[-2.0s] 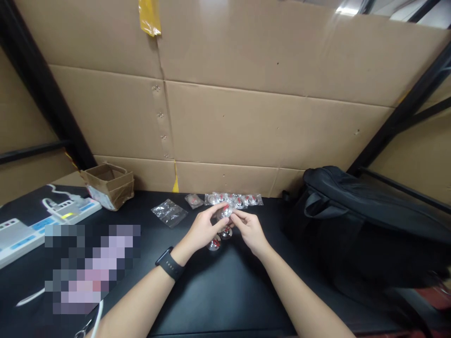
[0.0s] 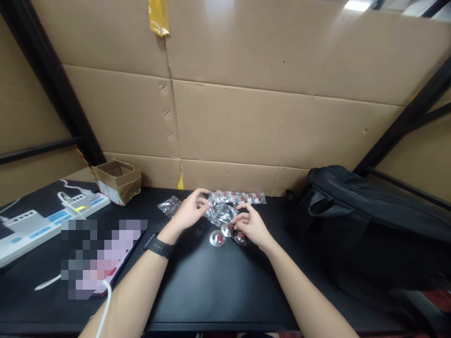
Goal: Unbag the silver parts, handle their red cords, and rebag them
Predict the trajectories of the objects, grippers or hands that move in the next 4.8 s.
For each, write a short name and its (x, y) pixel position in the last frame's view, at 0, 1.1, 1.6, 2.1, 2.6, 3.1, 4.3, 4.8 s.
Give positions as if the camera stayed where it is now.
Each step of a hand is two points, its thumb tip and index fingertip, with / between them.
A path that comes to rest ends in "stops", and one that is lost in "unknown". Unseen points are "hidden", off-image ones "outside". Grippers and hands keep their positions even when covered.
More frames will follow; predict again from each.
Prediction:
clear plastic bag: (221, 214) (161, 192) (163, 196) stops
clear plastic bag: (198, 197) (198, 197) (200, 204) (206, 211) (230, 216) (233, 223) (236, 234) (232, 217)
silver disc with red cord: (198, 198) (198, 198) (198, 205) (203, 211) (229, 217) (246, 216) (236, 225) (232, 238)
left hand: (210, 205)/(208, 194) (179, 196)/(176, 192) (199, 210)/(202, 201) (208, 213)/(205, 213) (225, 208)/(221, 212) (216, 209)/(218, 207) (229, 214)/(230, 210) (230, 217)/(226, 200)
right hand: (237, 224)/(238, 210) (232, 225)/(231, 219) (233, 226)/(231, 220) (231, 227)/(230, 223) (232, 212)/(234, 210) (242, 220)/(243, 219) (243, 215)/(237, 207) (241, 210)/(236, 205)

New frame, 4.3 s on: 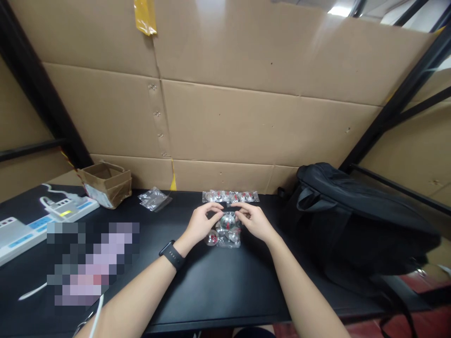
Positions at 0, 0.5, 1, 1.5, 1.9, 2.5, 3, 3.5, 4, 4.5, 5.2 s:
clear plastic bag: (228, 232) (224, 215) (209, 203) (184, 200) (183, 200) (165, 212) (176, 212) stops
silver disc with red cord: (228, 223) (223, 236) stops
clear plastic bag: hidden hidden hidden hidden (203, 199) (192, 199) (222, 215) (225, 215) (222, 212) (223, 207) (151, 198)
silver disc with red cord: hidden hidden hidden hidden hidden hidden (221, 217) (225, 212) (220, 220) (241, 263) (241, 263)
left hand: (222, 213)/(223, 209) (224, 216)/(219, 199) (202, 201)/(200, 191) (207, 208)/(211, 196) (205, 207)/(208, 194) (198, 201)/(200, 200) (221, 208)/(223, 205) (219, 208)/(222, 204) (218, 206)/(219, 202) (220, 211)/(218, 199) (170, 198)/(173, 186)
right hand: (236, 213)/(230, 206) (234, 208)/(229, 204) (228, 218)/(232, 197) (234, 214)/(234, 197) (235, 214)/(234, 199) (235, 216)/(231, 205) (227, 214)/(226, 211) (233, 209)/(230, 206) (233, 216)/(237, 217) (234, 210)/(235, 201) (234, 215)/(233, 202)

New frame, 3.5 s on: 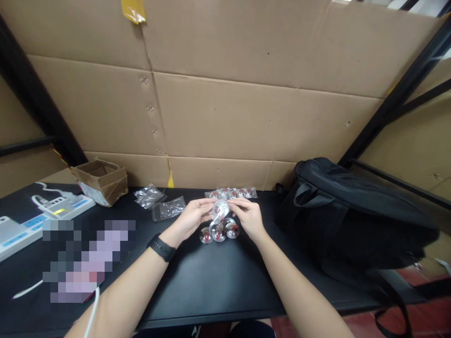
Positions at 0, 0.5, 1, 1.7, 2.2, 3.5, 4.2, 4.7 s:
clear plastic bag: (168, 208) (168, 208) (168, 208) (168, 208) (174, 204) (178, 194) stops
clear plastic bag: (221, 211) (217, 209) (217, 204) (143, 196) stops
silver disc with red cord: (221, 208) (216, 216) (238, 258) stops
clear plastic bag: hidden hidden hidden (213, 197) (213, 197) (208, 204) (223, 209) (222, 222)
silver disc with red cord: hidden hidden hidden (214, 197) (214, 197) (207, 205) (223, 209) (215, 211)
left hand: (216, 205)/(219, 201) (214, 202)/(215, 198) (217, 208)/(215, 195) (166, 195)/(169, 183) (191, 210)/(183, 207) (209, 208)/(209, 206) (224, 201)/(226, 202) (220, 200)/(220, 202)
right hand: (229, 205)/(227, 203) (229, 213)/(234, 213) (230, 207)/(232, 197) (231, 211)/(230, 198) (231, 212)/(228, 205) (232, 213)/(228, 209) (228, 206)/(226, 201) (232, 211)/(235, 215)

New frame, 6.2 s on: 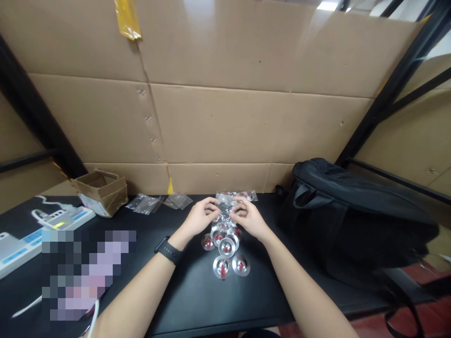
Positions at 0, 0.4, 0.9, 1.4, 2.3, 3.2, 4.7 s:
clear plastic bag: (224, 210) (183, 189) (187, 188) (183, 202) (195, 201) (196, 207) (191, 209)
left hand: (222, 212)/(221, 205) (178, 191)/(169, 184) (181, 184)/(182, 182) (179, 195)/(184, 197) (183, 207)/(183, 210) (198, 228)/(202, 216) (191, 232)/(197, 220)
right hand: (230, 216)/(232, 200) (233, 210)/(236, 198) (233, 213)/(233, 201) (230, 217)/(229, 212) (228, 223)/(224, 220) (215, 206)/(212, 207) (205, 219)/(194, 212)

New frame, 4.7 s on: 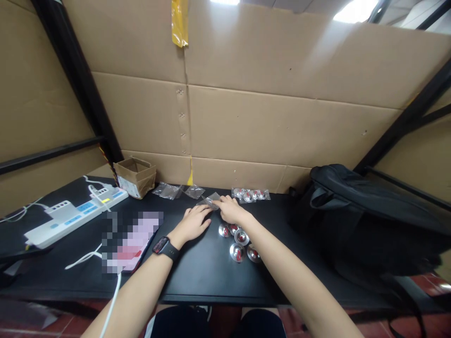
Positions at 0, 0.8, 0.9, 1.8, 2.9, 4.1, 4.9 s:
clear plastic bag: (195, 192) (195, 192) (196, 191) (205, 200) (194, 201) (204, 217) (194, 204)
clear plastic bag: (211, 200) (207, 200) (207, 201) (205, 204) (222, 182) hidden (209, 191)
left hand: (210, 220)/(215, 210) (198, 205)/(206, 199) (191, 206)/(200, 192) (200, 214)/(207, 211) (195, 220)/(202, 211) (195, 238)/(199, 231) (197, 228)/(204, 216)
right hand: (223, 210)/(212, 203) (212, 209)/(212, 208) (214, 207)/(214, 208) (209, 209)/(209, 209) (227, 190)/(224, 190) (212, 232)/(210, 223) (216, 198)/(210, 199)

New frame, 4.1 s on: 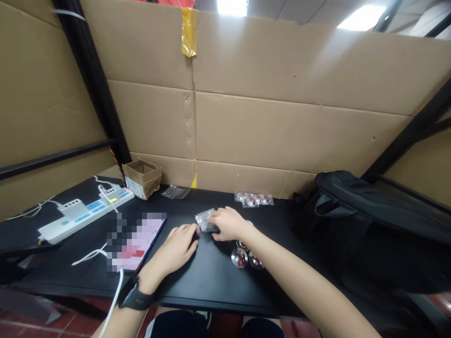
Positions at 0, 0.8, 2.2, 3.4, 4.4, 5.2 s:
clear plastic bag: (206, 221) (196, 207) (206, 207) (189, 195) stops
clear plastic bag: (175, 192) hidden (206, 207) (189, 195) stops
clear plastic bag: hidden (212, 195) (206, 207) (189, 195) stops
clear plastic bag: hidden hidden (243, 200) (246, 202) (250, 207) (249, 208)
silver disc with red cord: hidden hidden (243, 200) (247, 202) (252, 208) (252, 208)
clear plastic bag: (174, 192) (174, 192) (206, 207) (189, 195) stops
left hand: (196, 241)/(201, 235) (199, 231)/(206, 219) (205, 207)/(202, 198) (192, 205)/(192, 190) (245, 210)/(240, 200) (242, 210)/(243, 209)
right hand: (214, 236)/(212, 226) (219, 202)/(213, 202) (216, 204)/(217, 191) (254, 212)/(247, 194) (255, 204)/(252, 206) (257, 204)/(254, 205)

